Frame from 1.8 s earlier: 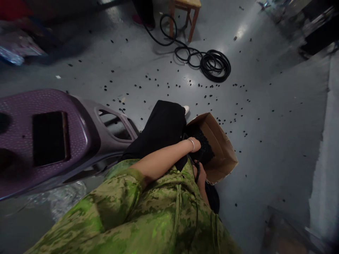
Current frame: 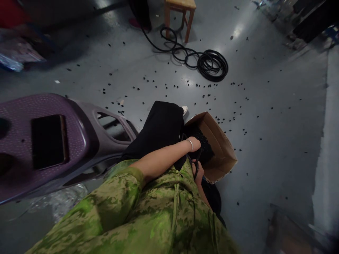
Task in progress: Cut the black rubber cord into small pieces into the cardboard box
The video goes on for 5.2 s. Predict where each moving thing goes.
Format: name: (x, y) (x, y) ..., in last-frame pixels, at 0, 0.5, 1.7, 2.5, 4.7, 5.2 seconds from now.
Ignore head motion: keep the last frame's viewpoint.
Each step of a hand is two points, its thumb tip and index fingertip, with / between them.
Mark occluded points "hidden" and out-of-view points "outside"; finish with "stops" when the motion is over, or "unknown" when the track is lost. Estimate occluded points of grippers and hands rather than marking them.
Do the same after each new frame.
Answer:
left hand: (195, 149)/(195, 150) (195, 150)/(195, 150) (194, 152)/(194, 152) (193, 149)/(195, 150) (224, 194)/(223, 192) (245, 167)/(238, 157)

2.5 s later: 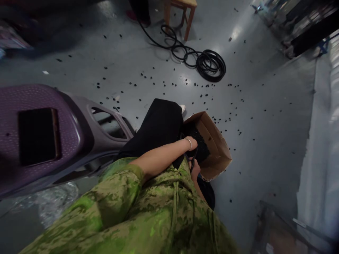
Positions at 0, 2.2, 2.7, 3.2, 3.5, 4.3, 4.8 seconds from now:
black scissors: (193, 162) hidden hidden hidden (199, 166) (198, 168) (198, 169)
black rubber cord: hidden hidden (242, 157) (201, 140) (202, 141) (200, 147) (198, 156)
left hand: (190, 148)/(192, 149) (222, 191)/(221, 189) (241, 166)/(234, 156) (201, 140)/(196, 139) (201, 141)/(197, 140) (198, 146)/(194, 144) (200, 154)/(196, 152)

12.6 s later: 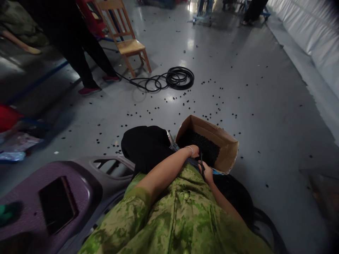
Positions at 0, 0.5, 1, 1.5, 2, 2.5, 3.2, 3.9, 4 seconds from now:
black scissors: (202, 164) (204, 164) (206, 161) (205, 161) (208, 160) (207, 161) (207, 159) (211, 157) (211, 157)
black rubber cord: (200, 154) (201, 154) (202, 150) (201, 151) (203, 149) (201, 146) (205, 148) (209, 147) (209, 147)
left hand: (197, 156)/(196, 158) (198, 156)/(197, 157) (200, 151)/(198, 155) (199, 153)/(197, 155) (201, 152)/(199, 155) (199, 148)/(199, 150) (204, 149)/(203, 151) (208, 149)/(208, 152) (208, 149)/(208, 153)
right hand: (199, 164)/(198, 161) (200, 163)/(198, 159) (201, 160)/(201, 157) (201, 160)/(199, 157) (203, 160)/(203, 156) (204, 162)/(203, 160) (204, 161)/(204, 154) (207, 159)/(209, 150) (208, 159)/(209, 151)

